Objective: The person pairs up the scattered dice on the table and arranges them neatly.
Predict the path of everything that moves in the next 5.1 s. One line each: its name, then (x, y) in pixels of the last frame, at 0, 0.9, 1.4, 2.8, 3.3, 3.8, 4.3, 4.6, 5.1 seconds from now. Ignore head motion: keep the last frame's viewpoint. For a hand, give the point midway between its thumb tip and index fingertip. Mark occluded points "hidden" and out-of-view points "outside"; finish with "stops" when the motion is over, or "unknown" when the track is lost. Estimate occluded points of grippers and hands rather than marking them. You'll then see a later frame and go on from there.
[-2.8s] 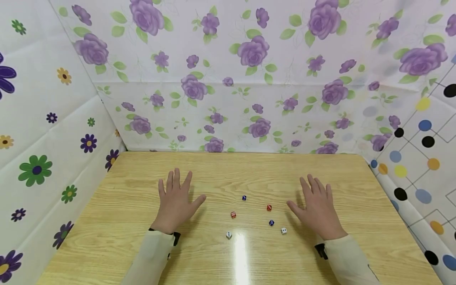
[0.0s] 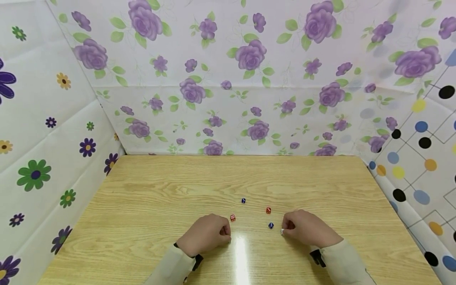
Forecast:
white die: hidden hidden (230, 237) (224, 219) (222, 219) (223, 222) (224, 227) stops
white die: (283, 232) (283, 232) (283, 231) (276, 215) (274, 214) (269, 217) (265, 222) (263, 223) (261, 226)
left hand: (226, 236) (226, 236) (225, 236) (226, 220) (222, 218) (221, 221) (223, 226) stops
right hand: (279, 231) (279, 231) (278, 230) (272, 215) (267, 213) (263, 216) (260, 221) (258, 222) (256, 224)

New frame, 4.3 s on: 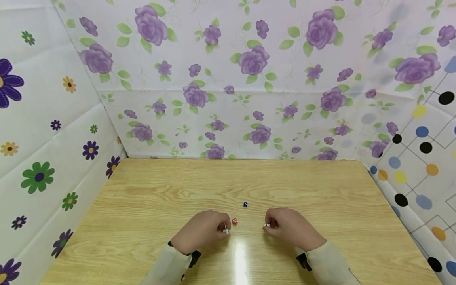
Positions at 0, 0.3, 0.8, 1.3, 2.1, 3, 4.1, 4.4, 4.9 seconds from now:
white die: (227, 231) (226, 233) (227, 235) (228, 235) (229, 240) (233, 248) stops
white die: (267, 226) (265, 227) (264, 230) (261, 232) (257, 240) (255, 245) (252, 247) stops
left hand: (226, 230) (225, 231) (224, 232) (225, 233) (226, 239) (229, 247) stops
right hand: (262, 225) (260, 226) (259, 228) (258, 231) (253, 237) (252, 242) (249, 245) stops

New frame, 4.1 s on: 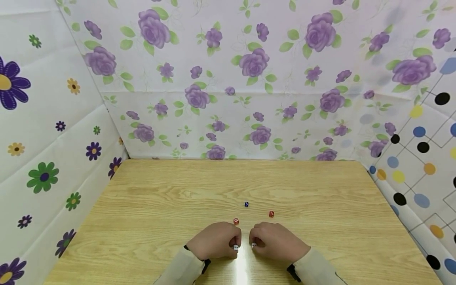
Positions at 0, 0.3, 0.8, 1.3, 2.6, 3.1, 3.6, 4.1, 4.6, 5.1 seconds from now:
white die: (254, 245) (253, 246) (254, 246) (253, 247) (246, 253) stops
left hand: (232, 248) (233, 248) (231, 248) (230, 248) (237, 252) (238, 252) (237, 252) (236, 251) (229, 227) (231, 222)
right hand: (250, 243) (250, 244) (251, 244) (251, 243) (245, 252) (245, 251) (243, 251) (244, 250) (263, 225) (270, 227)

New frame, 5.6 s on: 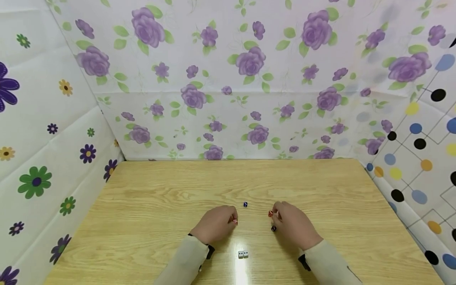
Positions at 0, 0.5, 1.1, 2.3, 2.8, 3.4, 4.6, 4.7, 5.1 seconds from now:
red die: (271, 214) (271, 214) (269, 215) (262, 213) (260, 217) (255, 222) (243, 227) stops
right hand: (269, 215) (268, 214) (265, 216) (258, 215) (255, 218) (251, 221) (241, 225) stops

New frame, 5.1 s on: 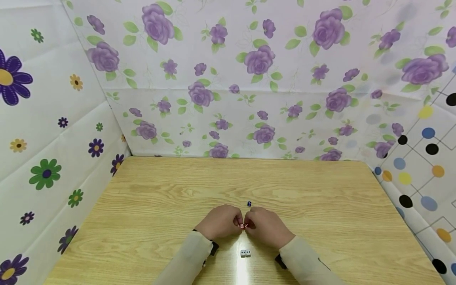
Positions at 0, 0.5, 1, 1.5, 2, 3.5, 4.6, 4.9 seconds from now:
blue die: (249, 204) (249, 204) (249, 204) (249, 204) (249, 204) (244, 208) (238, 206) (236, 203)
blue die: (277, 230) (277, 230) (277, 230) (277, 230) (277, 230) hidden (274, 214) (274, 212)
left hand: (237, 225) (238, 225) (238, 225) (239, 205) (248, 201) (242, 207) (237, 206) (236, 204)
right hand: (244, 224) (244, 225) (246, 223) (269, 211) (275, 220) (274, 225) (268, 214) (268, 212)

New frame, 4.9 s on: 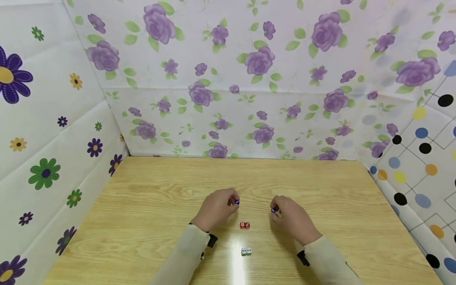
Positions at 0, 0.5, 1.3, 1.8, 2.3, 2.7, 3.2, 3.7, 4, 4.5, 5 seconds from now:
blue die: (237, 202) (236, 204) (235, 205) (236, 209) (235, 208) (239, 209) (242, 208) (245, 208) stops
blue die: (274, 211) (274, 209) (269, 209) (267, 210) (263, 209) (259, 209) (255, 209) (251, 208) stops
right hand: (268, 211) (268, 209) (264, 209) (262, 211) (259, 209) (256, 209) (252, 208) (248, 207) stops

